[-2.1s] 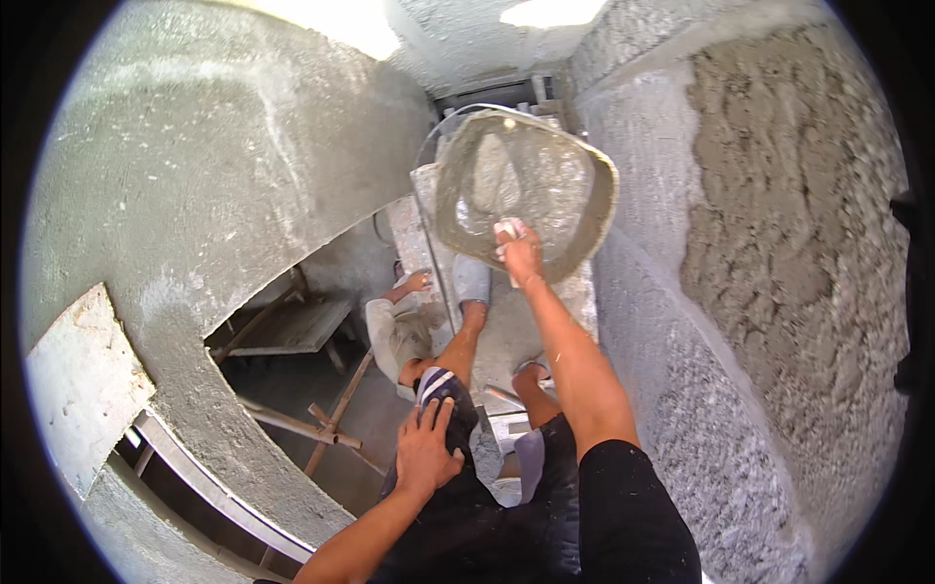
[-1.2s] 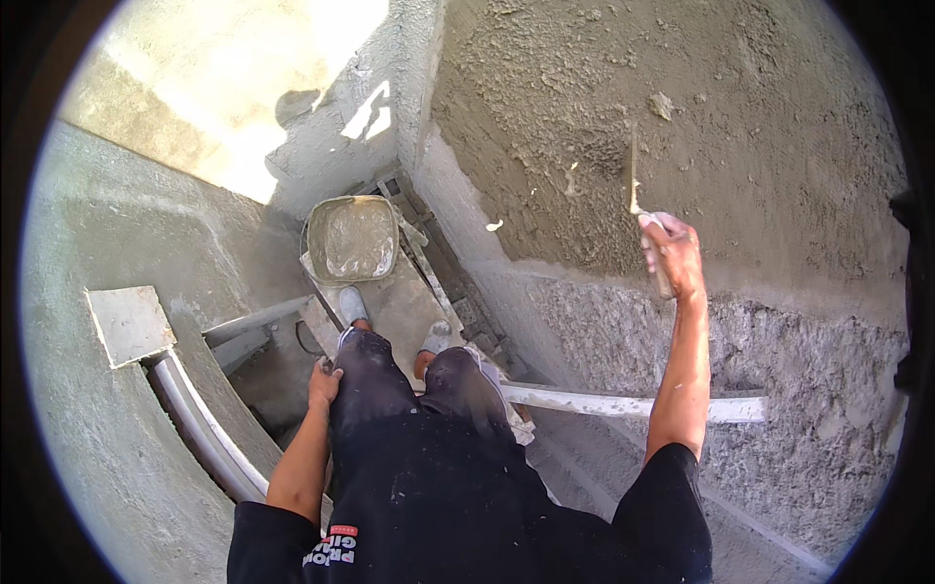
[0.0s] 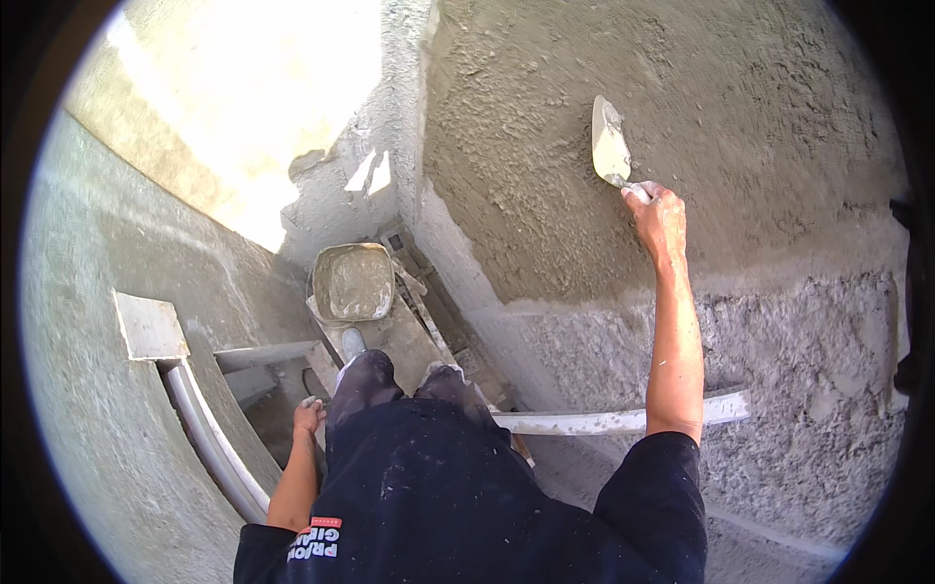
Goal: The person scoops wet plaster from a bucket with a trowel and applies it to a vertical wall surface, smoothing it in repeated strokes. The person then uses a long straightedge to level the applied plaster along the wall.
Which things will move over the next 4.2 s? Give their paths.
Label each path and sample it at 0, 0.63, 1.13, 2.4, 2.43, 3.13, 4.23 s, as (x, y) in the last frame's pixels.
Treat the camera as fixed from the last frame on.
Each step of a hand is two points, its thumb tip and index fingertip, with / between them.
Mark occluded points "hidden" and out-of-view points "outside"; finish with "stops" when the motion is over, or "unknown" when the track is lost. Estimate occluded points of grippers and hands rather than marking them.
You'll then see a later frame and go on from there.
steel trowel with wooden handle: (614, 155) (618, 186) (413, 304) (366, 284) stops
small white pail with yellow handle: hidden hidden hidden (489, 454) (488, 455) (497, 450) (439, 333)
left hand: (320, 401)/(319, 396) (318, 407)/(319, 405) (358, 387)/(346, 368) (357, 352)/(362, 321) (357, 352)/(363, 321) (359, 351)/(367, 322) (438, 354)/(453, 347)
right hand: (627, 194)/(638, 193) (623, 230)/(637, 223) (417, 321)/(431, 315) (463, 445)/(467, 451) (465, 444)/(470, 451) (484, 440)/(487, 444) (443, 379)/(440, 369)

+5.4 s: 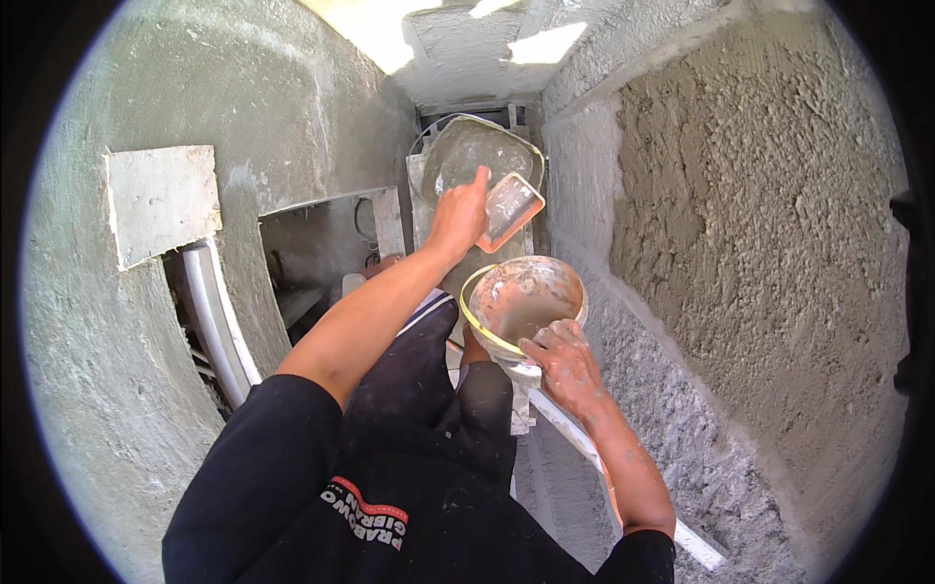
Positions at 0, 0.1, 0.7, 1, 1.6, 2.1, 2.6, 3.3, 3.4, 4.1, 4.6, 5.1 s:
small white pail with yellow handle: (524, 314) (522, 306) (514, 274) (521, 263) (565, 302) (486, 415) (423, 370) (399, 350) (400, 348) (418, 354) hidden hidden
small orange rectangular plastic container: (508, 212) (504, 207) (500, 216) (501, 214) (501, 179) (522, 181) (544, 191) (540, 200) (537, 201) (529, 205) (509, 261) (507, 258)
left hand: (478, 209)/(483, 177) (473, 205)/(479, 177) (474, 205)/(481, 185) (475, 208)/(487, 181) (495, 172)/(496, 151) (517, 180)/(522, 164) (539, 195)/(545, 175) (536, 205)/(543, 192) (534, 206)/(541, 192) (525, 212)/(530, 199) (516, 263)/(513, 246) (494, 262)/(479, 243)
right hand: (542, 358)/(526, 344) (539, 347)/(521, 332) (496, 284)/(490, 285) (487, 266)/(490, 267) (531, 347)/(540, 329) (463, 430)/(469, 430) (405, 400)/(401, 394) (383, 366)/(376, 372) (383, 365)/(379, 372) (402, 364)/(407, 370) (535, 318)/(541, 314) (523, 283)/(529, 278)

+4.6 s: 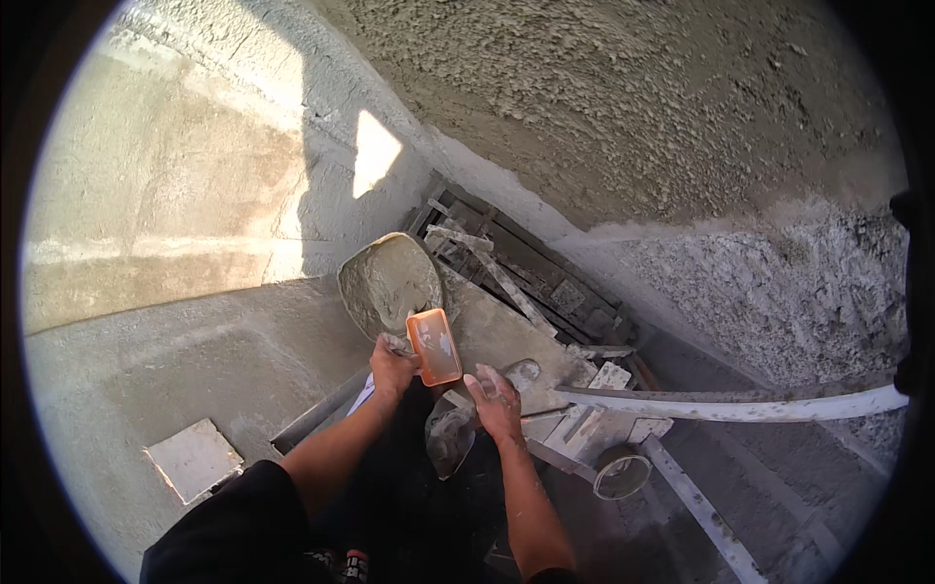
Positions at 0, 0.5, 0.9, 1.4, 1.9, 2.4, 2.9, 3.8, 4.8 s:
steel trowel with wooden handle: (405, 311) (405, 311) (405, 311) (405, 311) (405, 311) (411, 306) (389, 280) (427, 261) (428, 291)
small orange rectangular plastic container: (434, 347) (433, 348) (438, 316) (477, 358) (491, 357) (487, 363) stops
left hand: (422, 349)/(406, 340) (401, 365)/(384, 361) (409, 392)/(398, 393) (430, 385)/(427, 392) (436, 368)/(436, 373) (434, 369)/(435, 372) stops
right hand: (470, 378)/(484, 365) (438, 359)/(448, 348) (437, 312)/(444, 308) (484, 348)/(481, 342) (484, 342)/(485, 338) (430, 319)/(442, 307) (405, 287)/(412, 286) (441, 283)/(449, 271) (440, 309)/(449, 304)

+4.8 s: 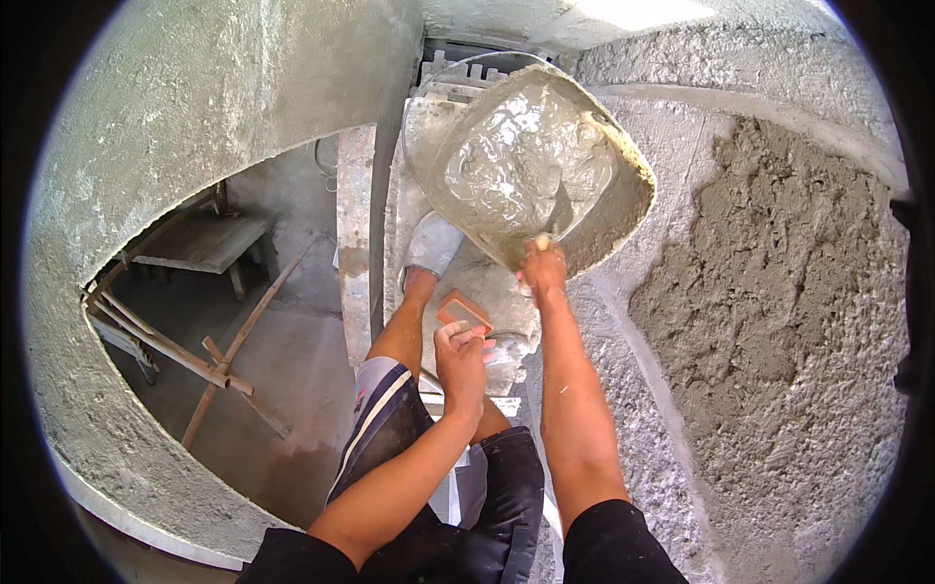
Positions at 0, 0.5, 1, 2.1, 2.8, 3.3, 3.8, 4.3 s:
steel trowel with wooden handle: (555, 219) (554, 161) (535, 235) (540, 187) (555, 167) (554, 182) (580, 143) (554, 157)
left hand: (478, 337)/(464, 325) (467, 320)/(457, 311) (473, 326)/(460, 317) (474, 335)/(461, 325) (479, 333)/(465, 322) stops
right hand: (526, 242)/(535, 245) (527, 187)/(545, 182) (495, 254)/(506, 254) (535, 196)/(553, 203) (551, 176)/(568, 184) (544, 192)/(558, 199) (564, 171)/(581, 179) (557, 179)/(572, 183)

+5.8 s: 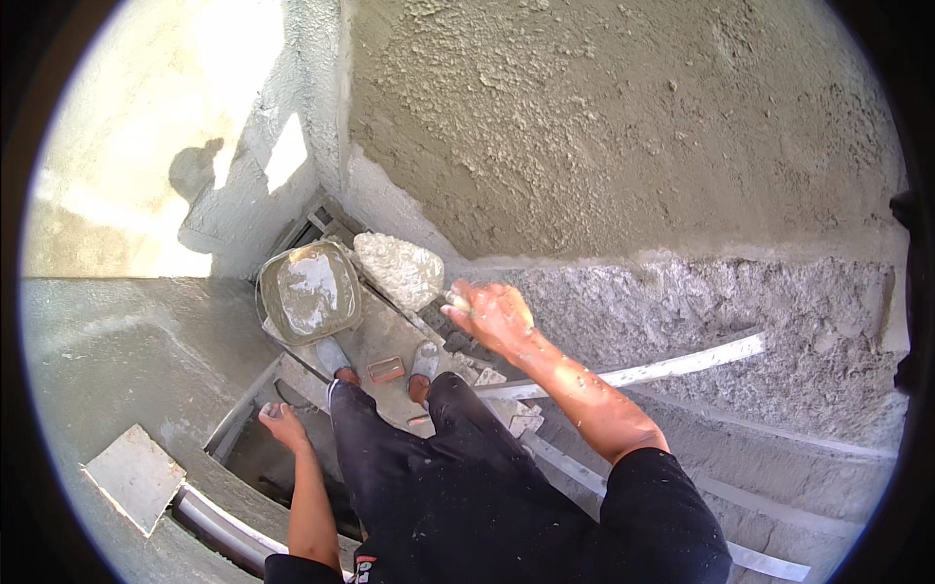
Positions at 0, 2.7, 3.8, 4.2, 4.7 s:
steel trowel with wooden handle: (412, 277) (660, 258) (672, 261) (653, 267) (749, 220)
left hand: (281, 406)/(269, 405) (349, 437)/(326, 434) (338, 461)/(336, 457) (325, 439)/(323, 435) (340, 490)/(340, 487)
right hand: (449, 313)/(458, 292) (676, 302)/(670, 305) (691, 296)/(698, 281) (674, 310)/(684, 292) (722, 263)/(718, 260)

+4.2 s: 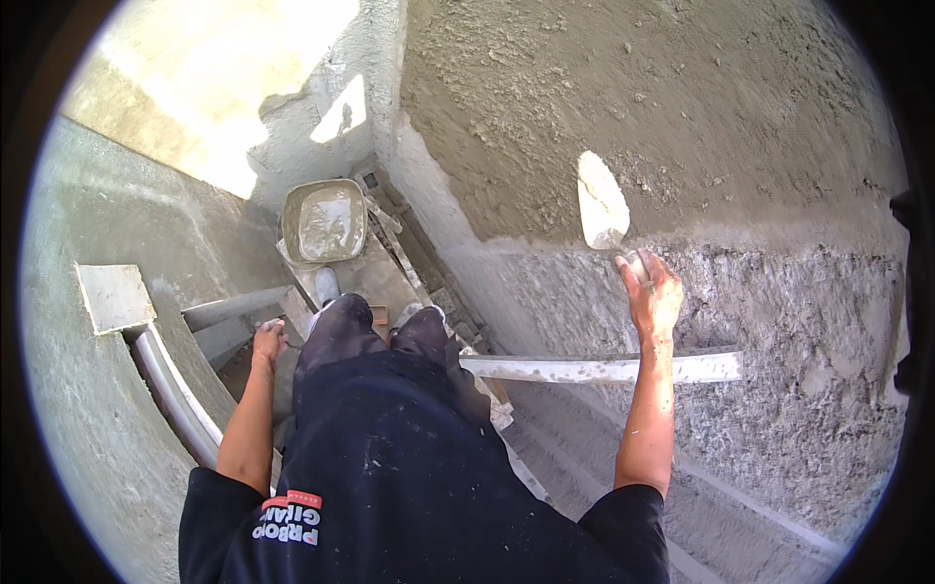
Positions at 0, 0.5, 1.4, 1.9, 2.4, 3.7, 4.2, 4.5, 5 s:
steel trowel with wooden handle: (605, 213) (700, 158) (333, 223) (327, 222) (358, 220) (341, 207) (313, 210) (304, 193) (649, 84)
left hand: (282, 321)/(282, 320) (279, 380)/(281, 380) (326, 346)/(307, 324) (324, 343)/(306, 322) (327, 330)/(307, 317) (327, 344)/(309, 325) (329, 344)/(311, 322) (322, 341)/(305, 335) (321, 390)/(316, 396)
right hand: (622, 264)/(640, 252) (665, 200)/(667, 204) (344, 232)/(347, 232) (335, 237)/(346, 233) (388, 245)/(397, 228) (341, 228)/(348, 227) (329, 231)/(337, 221) (339, 209)/(343, 193) (640, 137)/(642, 160)

